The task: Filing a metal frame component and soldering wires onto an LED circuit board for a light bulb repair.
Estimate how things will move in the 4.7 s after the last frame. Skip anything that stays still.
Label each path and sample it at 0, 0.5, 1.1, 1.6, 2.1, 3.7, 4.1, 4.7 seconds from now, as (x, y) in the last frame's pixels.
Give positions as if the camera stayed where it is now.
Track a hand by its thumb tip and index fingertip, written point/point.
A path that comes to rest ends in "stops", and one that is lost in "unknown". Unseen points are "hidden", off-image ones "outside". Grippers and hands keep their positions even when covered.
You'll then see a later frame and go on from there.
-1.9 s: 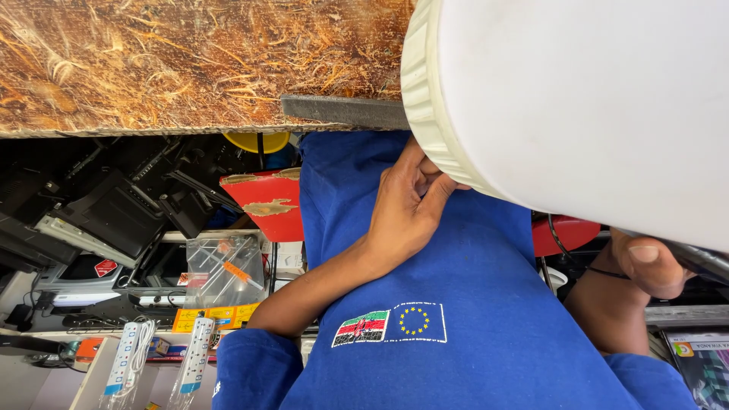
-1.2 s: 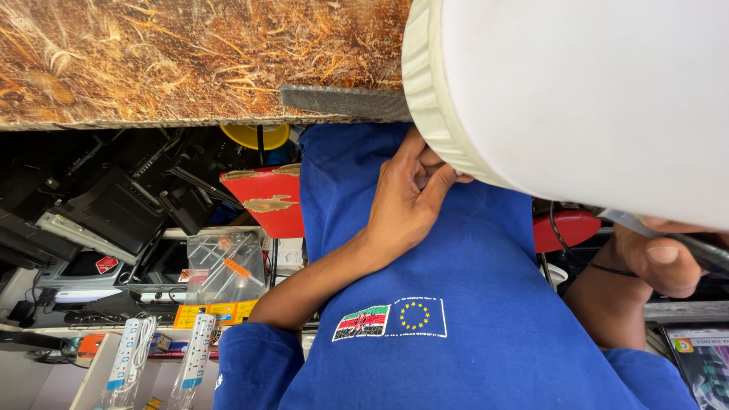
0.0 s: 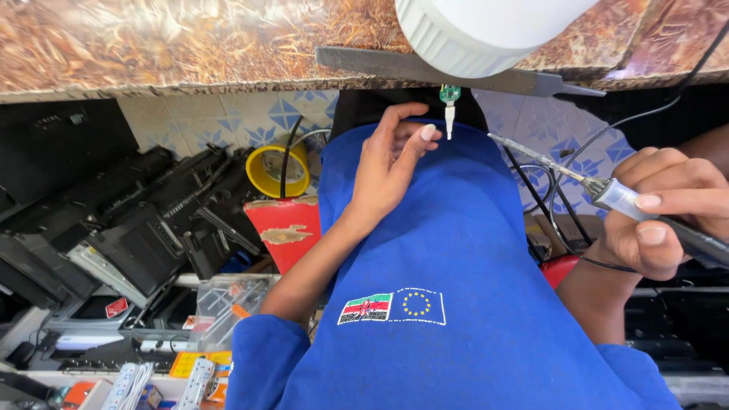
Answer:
soldering iron: (615, 196) outside (577, 77) (586, 79) (713, 145) hidden outside outside
flat metal file: (456, 74) (456, 74) (460, 73) (458, 79) (529, 134) hidden hidden hidden
large white LED bulb: (484, 20) (484, 20) (484, 20) (484, 20) (484, 20) hidden outside outside
small green circuit board with white plug: (450, 95) (450, 95) (449, 98) (447, 102) (447, 98) outside stops
left hand: (428, 127)/(427, 110) (432, 136)/(427, 119) (443, 137)/(449, 127) (451, 142)/(461, 137) (434, 131)/(439, 131) unknown
right hand: (648, 221)/(642, 205) outside (506, 102)/(533, 88) (528, 100)/(532, 94) (609, 168)/(640, 164) unknown

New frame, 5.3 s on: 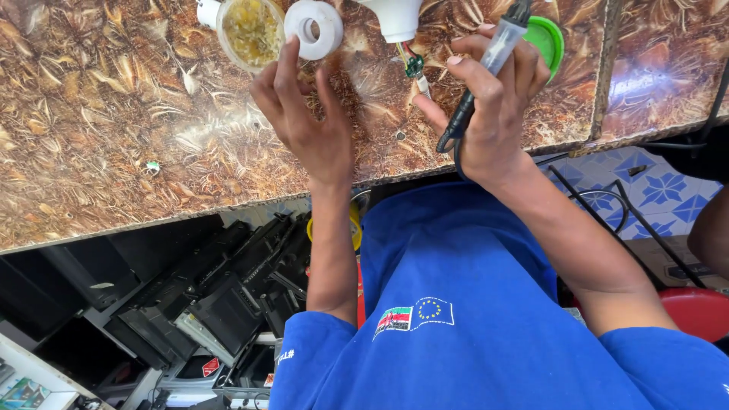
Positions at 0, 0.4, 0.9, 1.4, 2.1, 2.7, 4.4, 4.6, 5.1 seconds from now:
soldering iron: (503, 43) (516, 41) (498, 131) (497, 168) (528, 147) (480, 59) (612, 28) (710, 6) (704, 129)
small green circuit board with white plug: (413, 66) (413, 66) (413, 66) (413, 66) (413, 66) (413, 66) outside outside outside
white solder wire spool: (312, 30) (322, 51) (390, 164) (398, 175) (406, 165) (363, 107) (511, 61) (515, 57) (512, 54)
left hand: (318, 66)/(287, 47) (328, 64)/(317, 61) (418, 159)/(380, 157) (422, 182)/(376, 141) (427, 163)/(415, 139) (389, 89)/(369, 77) (531, 28)/(563, 1) (541, 21)/outside (537, 6)/outside
right hand: (409, 83)/(455, 65) (421, 84)/(465, 67) (426, 163)/(454, 153) (434, 190)/(454, 189) (457, 167)/(472, 171) (403, 92)/(438, 75) outside (632, 36)/(666, 3) (706, 206)/(690, 143)

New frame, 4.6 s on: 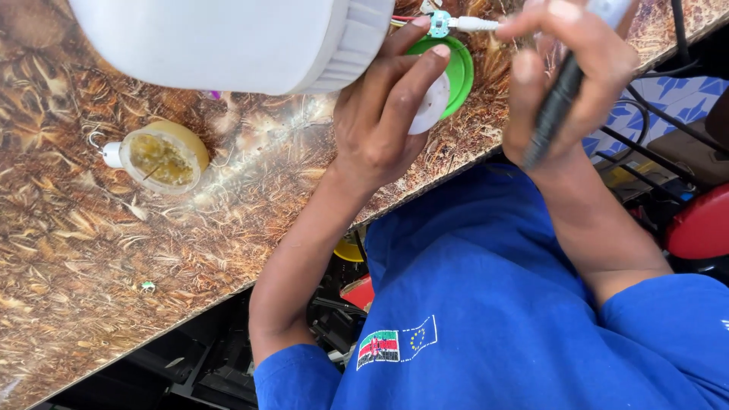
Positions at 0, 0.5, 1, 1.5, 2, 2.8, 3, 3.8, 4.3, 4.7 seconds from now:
soldering iron: (604, 14) (665, 107) (607, 43) outside outside (678, 93) (683, 113) (634, 124) (630, 127) (619, 111)
small green circuit board with white plug: (439, 23) (430, 9) (432, 9) (441, 1) outside outside stops
white solder wire spool: (428, 100) (420, 90) (424, 81) (426, 83) (430, 83) (423, 86) (422, 84) (426, 80) stops
left hand: (432, 72)/(442, 51) (421, 59)/(425, 41) (428, 55)/(429, 31) (442, 62)/(436, 29) (449, 59)/(443, 29) (437, 61)/(425, 33) (426, 57)/(422, 29) (421, 48)/(423, 22) (419, 51)/(423, 20) (427, 48)/(424, 23)
right hand: (533, 64)/(552, 25) (694, 203)/(655, 124) (568, 64)/(565, 35) outside outside outside/(671, 135) outside/(671, 143) (681, 170)/(631, 140) (679, 165)/(638, 155) (660, 134)/(625, 136)

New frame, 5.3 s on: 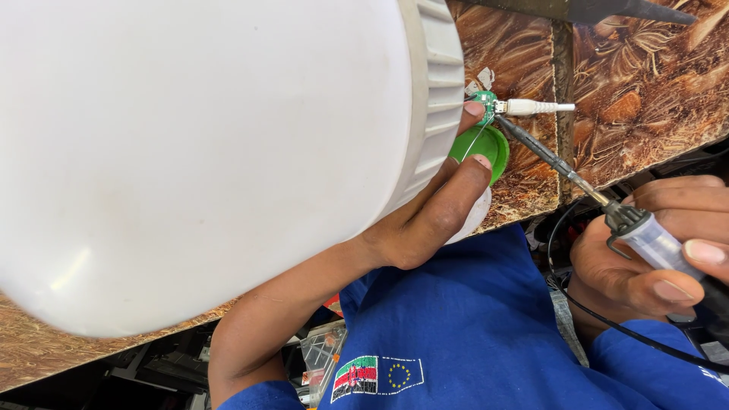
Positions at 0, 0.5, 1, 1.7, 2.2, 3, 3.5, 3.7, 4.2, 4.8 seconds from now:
left hand: (476, 163)/(481, 151) (477, 161)/(481, 151) (475, 165)/(482, 151) (475, 165)/(480, 155) (478, 166)/(483, 156) (482, 164)/(490, 156) (485, 167)/(490, 159) (485, 170)/(489, 156) (484, 165)/(492, 158) (486, 168)/(497, 161)
right hand: (699, 287)/(644, 259) (700, 288)/(642, 258) (699, 284)/(647, 262) (702, 238)/(688, 215) (693, 240)/(670, 258) (700, 302)/(638, 256) (687, 267)/(674, 264) (672, 246)/(679, 253) (670, 249)/(680, 244) (692, 253)/(666, 279)

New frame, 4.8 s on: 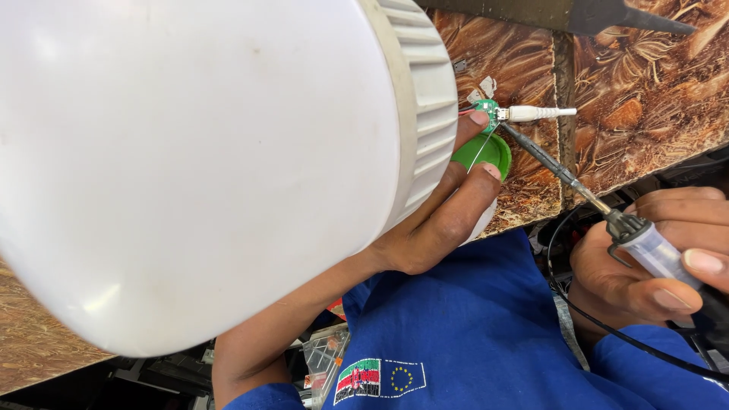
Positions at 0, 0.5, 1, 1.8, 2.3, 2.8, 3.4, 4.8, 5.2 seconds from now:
soldering iron: (646, 246) (641, 244) (638, 244) (641, 242) (633, 237) (691, 274) outside (662, 390) (553, 128)
small green circuit board with white plug: (487, 115) (486, 115) (485, 115) (482, 115) (479, 116) (480, 113) (480, 100) (480, 100) (466, 105)
white solder wire spool: (482, 219) (480, 219) (479, 219) (473, 219) (470, 220) (464, 217) (451, 265) (282, 229) (282, 229)
left hand: (482, 170)/(492, 164) (476, 167)/(490, 165) (475, 167)/(489, 165) (471, 167)/(487, 166) (468, 171)/(482, 166) (490, 196)/(491, 188) (466, 317)/(478, 305) (423, 270)/(353, 256) (393, 317)/(334, 306)
right hand: (691, 256)/(665, 282) (661, 232)/(661, 231) (673, 232)/(661, 248) (657, 254)/(680, 290) (665, 237)/(650, 246) outside/(675, 284) outside (639, 404)/(657, 388) (530, 146)/(529, 157)

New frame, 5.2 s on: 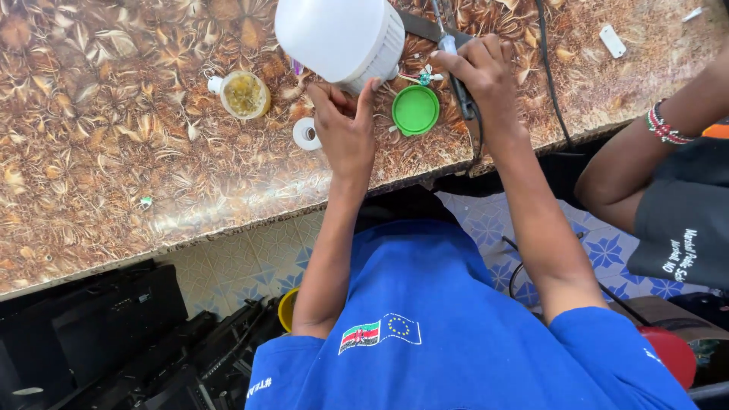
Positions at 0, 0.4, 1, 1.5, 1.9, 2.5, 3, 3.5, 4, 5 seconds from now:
soldering iron: (448, 47) (457, 55) (458, 74) (445, 133) (435, 181) (467, 168) (519, 155) hidden hidden (501, 207)
small green circuit board with white plug: (424, 77) (424, 75) (424, 95) (414, 136) (402, 178) (396, 182) (392, 189) hidden hidden hidden
green plastic lid: (415, 109) (415, 109) (382, 104) (348, 112) (348, 112) (348, 112) (348, 112) hidden hidden hidden
left hand: (371, 83)/(341, 105) (370, 91)/(351, 105) (395, 130)/(390, 126) (405, 136)/(409, 138) (408, 165)/(414, 177) (396, 186)/(403, 187) (389, 176)/(395, 193) (385, 196)/(387, 206) (382, 204)/(382, 212) (384, 199)/(376, 210)
right hand: (443, 65)/(439, 58) (444, 76)/(442, 58) (432, 96)/(440, 83) (420, 144)/(420, 134) (409, 183)/(410, 180) (442, 189)/(451, 181) (533, 157)/(516, 163) (498, 198)/(539, 189) (521, 215)/(570, 208) (498, 197)/(519, 185)

